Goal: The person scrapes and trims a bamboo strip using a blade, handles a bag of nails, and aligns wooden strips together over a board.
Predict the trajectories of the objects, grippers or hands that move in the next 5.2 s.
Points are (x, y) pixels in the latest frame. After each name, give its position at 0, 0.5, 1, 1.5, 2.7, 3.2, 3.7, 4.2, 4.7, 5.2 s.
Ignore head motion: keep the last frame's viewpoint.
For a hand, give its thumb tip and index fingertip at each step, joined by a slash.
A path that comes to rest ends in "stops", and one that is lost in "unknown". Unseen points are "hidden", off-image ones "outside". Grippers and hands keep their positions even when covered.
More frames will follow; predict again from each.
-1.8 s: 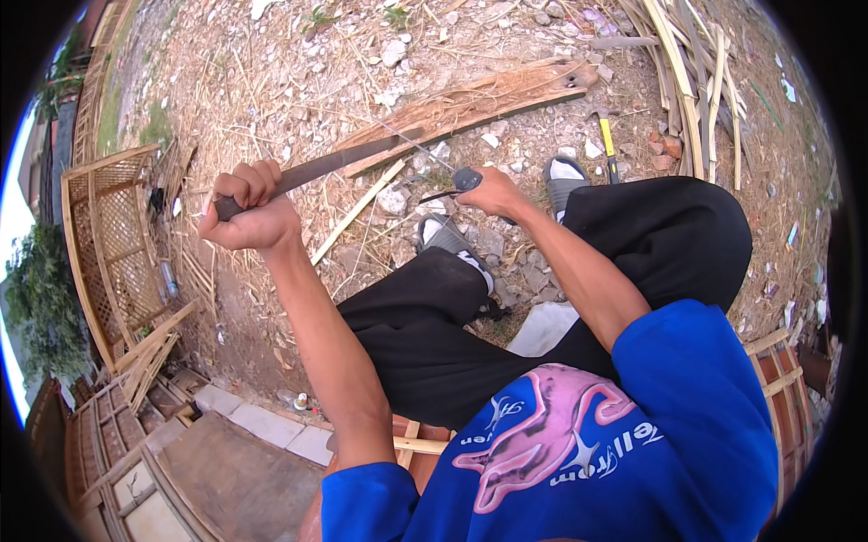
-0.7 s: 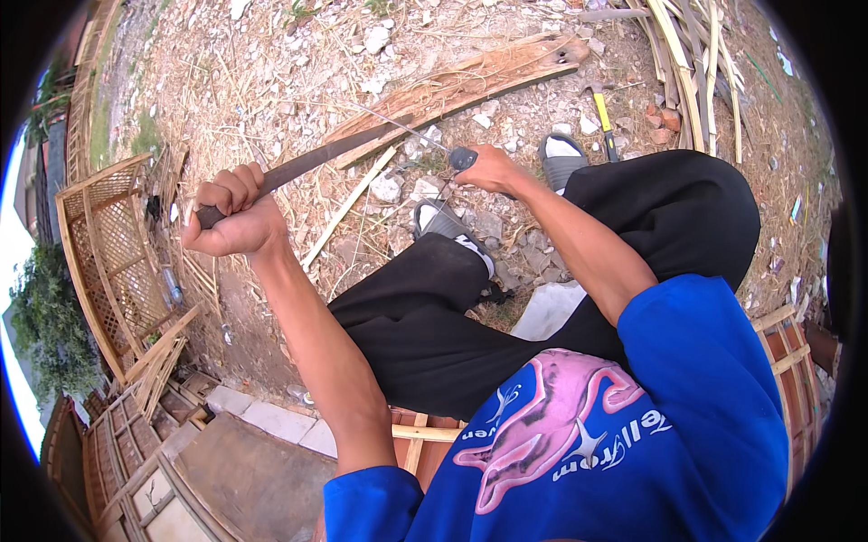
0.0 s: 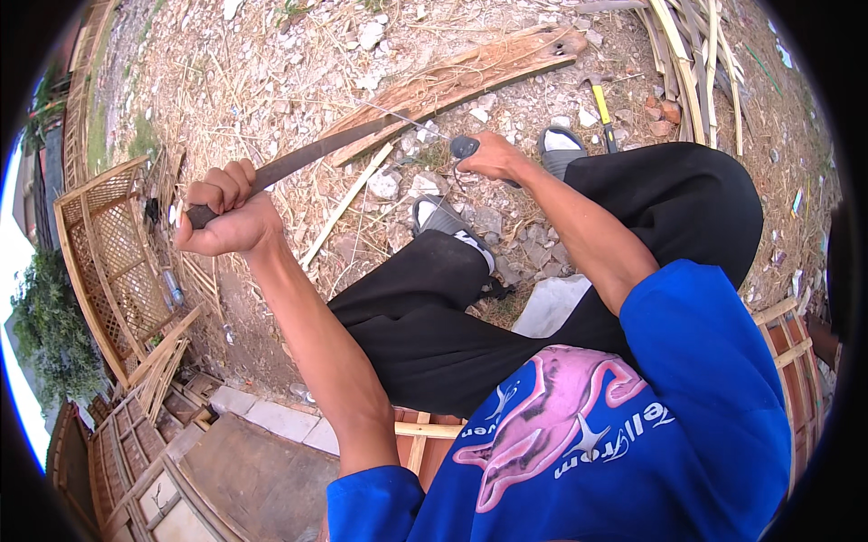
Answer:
weathered bamboo strip: (300, 157) (299, 161) (301, 159) (286, 169) (292, 167) (295, 165) (291, 171) (243, 198) (291, 164) (318, 76)
black-handled machete: (437, 134) (445, 139) (464, 144) (413, 148) (388, 144) (440, 140) (462, 142) (477, 143) (477, 182) (477, 182)
left hand: (177, 215)/(217, 213) (172, 221)/(211, 219) (176, 222)/(215, 219) (179, 254)/(200, 235) (182, 243)/(216, 210) (184, 242)/(218, 205) (167, 290)/(189, 252) (166, 390)/(174, 351) (163, 377)/(172, 370) (139, 300)/(146, 257)
right hand: (460, 170)/(467, 160) (465, 177)/(475, 165) (488, 181)/(495, 172) (437, 190)/(439, 170) (416, 185)/(416, 166) (458, 184)/(460, 167) (487, 179)/(491, 163) (525, 183)/(530, 155) (435, 73)/(425, 22) (475, 64)/(488, 52)

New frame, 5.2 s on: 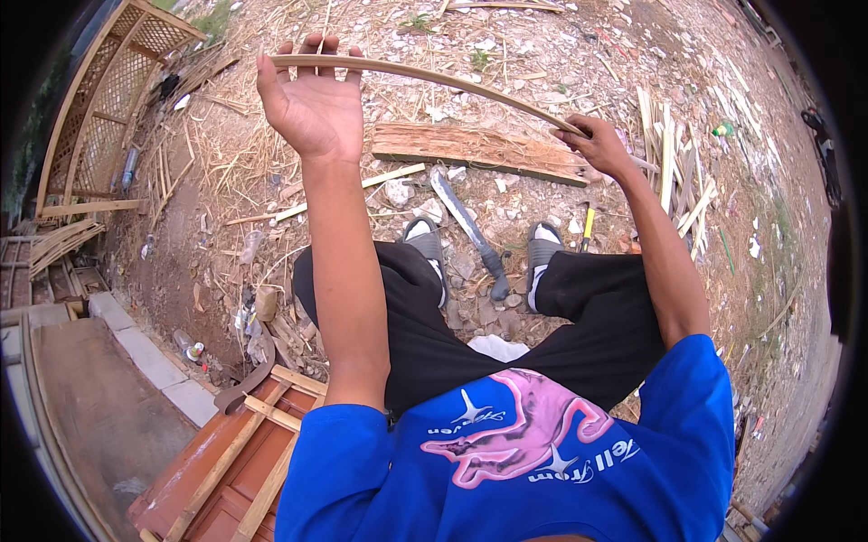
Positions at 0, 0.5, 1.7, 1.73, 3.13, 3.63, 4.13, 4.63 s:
weathered bamboo strip: (431, 76) (392, 102) (387, 202) stops
weathered bamboo strip: (644, 165) (644, 165) (644, 165) (644, 165) (652, 140) (645, 55) (455, 72) (444, 93)
left hand: (271, 50)/(303, 40) (305, 71)/(305, 78) (148, 174)/(154, 163) (146, 174)/(153, 163) (261, 75)/(269, 71) (351, 47)/(350, 35) (463, 47)/(466, 39) (410, 34)/(426, 28)
right hand: (553, 136)/(559, 136) (513, 173)/(518, 160) (494, 175)/(488, 157) (514, 170)/(507, 151) (664, 141)/(664, 140) (649, 40)/(656, 43) (444, 77)/(454, 77) (495, 176)/(504, 166)

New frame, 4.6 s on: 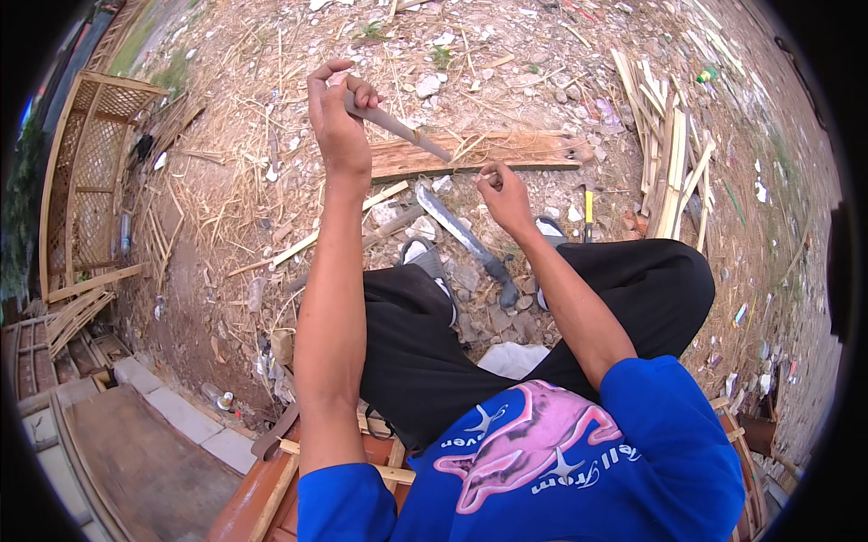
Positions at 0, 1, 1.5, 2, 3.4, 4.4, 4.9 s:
black-handled machete: (467, 241) (454, 237) (490, 205) (427, 149) (395, 162) (384, 148) (421, 163)
weathered bamboo strip: (395, 126) (361, 134) (360, 135) (376, 127) (382, 133) (387, 127) (391, 131)
left hand: (338, 76)/(355, 62) (269, 119)/(279, 108) (262, 122)/(279, 112) (294, 108)/(311, 100) (303, 117)/(309, 108) (326, 110)/(320, 95) (331, 108)/(328, 86)
right hand: (475, 190)/(483, 176) (490, 285)/(509, 261) (529, 235)/(538, 217) (456, 220)/(463, 193) (434, 214)/(435, 197) (432, 202)/(439, 185) (458, 211)/(458, 196)

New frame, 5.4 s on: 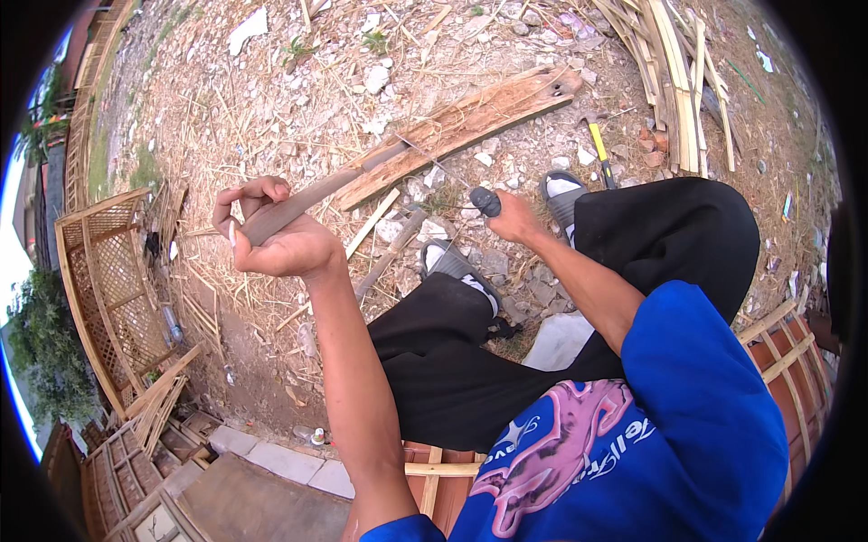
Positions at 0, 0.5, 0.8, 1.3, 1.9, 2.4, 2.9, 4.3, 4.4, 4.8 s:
black-handled machete: (457, 180) (453, 175) (346, 197) (392, 186) (371, 192) (402, 174) (413, 127) (329, 189) (354, 177) (342, 185)
weathered bamboo strip: (325, 187) (332, 184) (327, 188) (322, 188) (321, 189) (323, 184) (319, 157) (317, 171) stops
left hand: (228, 233)/(232, 191) (230, 228)/(248, 187) (226, 229)/(240, 196) (220, 233)/(239, 220) (219, 241)/(241, 226) (224, 223)/(243, 207) (212, 180)/(238, 151) (211, 201)/(218, 191) (212, 205)/(219, 194) (206, 207)/(219, 199)
right hand: (499, 216)/(497, 202) (490, 215)/(493, 202) (412, 247)/(410, 216) (437, 246)/(441, 220) (424, 247)/(423, 220) (442, 220)/(443, 199) (442, 190)/(447, 171) (398, 238)/(397, 213) (407, 231)/(404, 206) (408, 229)/(404, 205)

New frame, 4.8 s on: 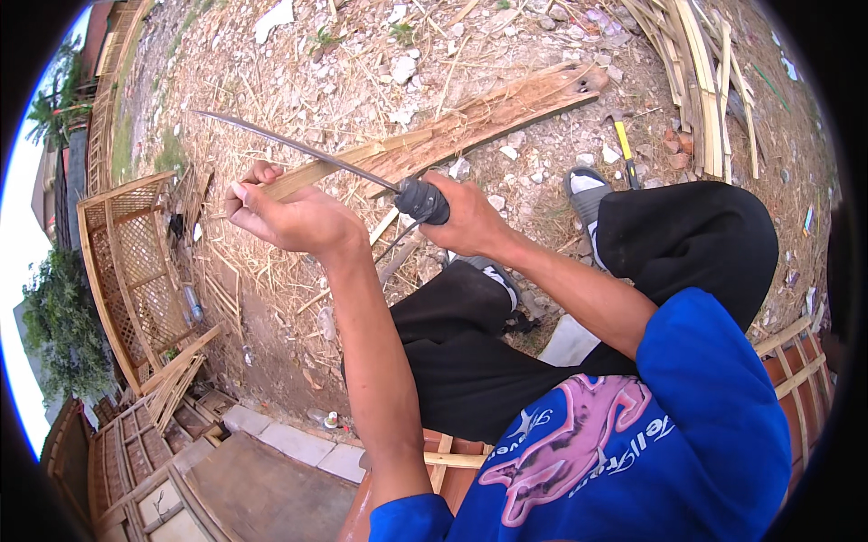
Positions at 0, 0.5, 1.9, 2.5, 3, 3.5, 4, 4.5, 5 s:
black-handled machete: (366, 175) (414, 158) (396, 162) (437, 163) (436, 154) (425, 171) (432, 170) (462, 171) (388, 174)
left hand: (232, 193)/(245, 186) (232, 178)/(249, 170) (229, 210)/(245, 194) (230, 211)/(245, 197) (234, 200)/(258, 192) (232, 199)/(256, 191) (230, 198)/(264, 194) (222, 224)/(247, 213) (240, 218)/(256, 218)
right hand: (430, 220)/(427, 196) (457, 209)/(460, 188) (434, 207)/(438, 186) (476, 204)/(475, 186) (477, 204)/(479, 189) (465, 212)/(466, 195) (479, 211)/(479, 191) (495, 216)/(497, 198) (429, 217)/(427, 195)

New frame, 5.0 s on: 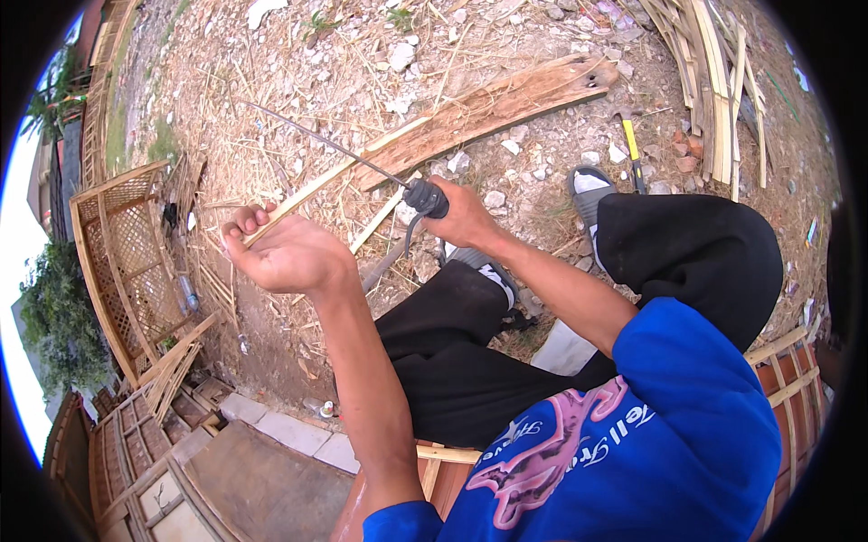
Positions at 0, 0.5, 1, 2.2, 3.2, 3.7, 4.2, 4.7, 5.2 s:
black-handled machete: (382, 172) (393, 160) (399, 160) (414, 167) (462, 150) (491, 172) (547, 70) (558, 75) (598, 22)
weathered bamboo strip: (332, 172) (336, 171) (343, 174) (343, 161) (345, 157) (332, 163) (263, 206) (270, 203) (274, 201)
left hand: (223, 235)/(239, 234) (228, 233)/(246, 225) (232, 245)/(250, 229) (221, 227)/(247, 221) (225, 222)/(249, 206) (207, 234)/(230, 222) (174, 322)/(184, 307) (181, 307)/(193, 301) (186, 300)/(199, 294)
right hand: (425, 218)/(424, 195) (429, 211)/(434, 188) (447, 201)/(448, 181) (454, 214)/(455, 188) (495, 195)/(500, 181) (513, 210)/(517, 196) (576, 115)/(579, 97) (623, 80)/(609, 59) (657, 44)/(650, 30)

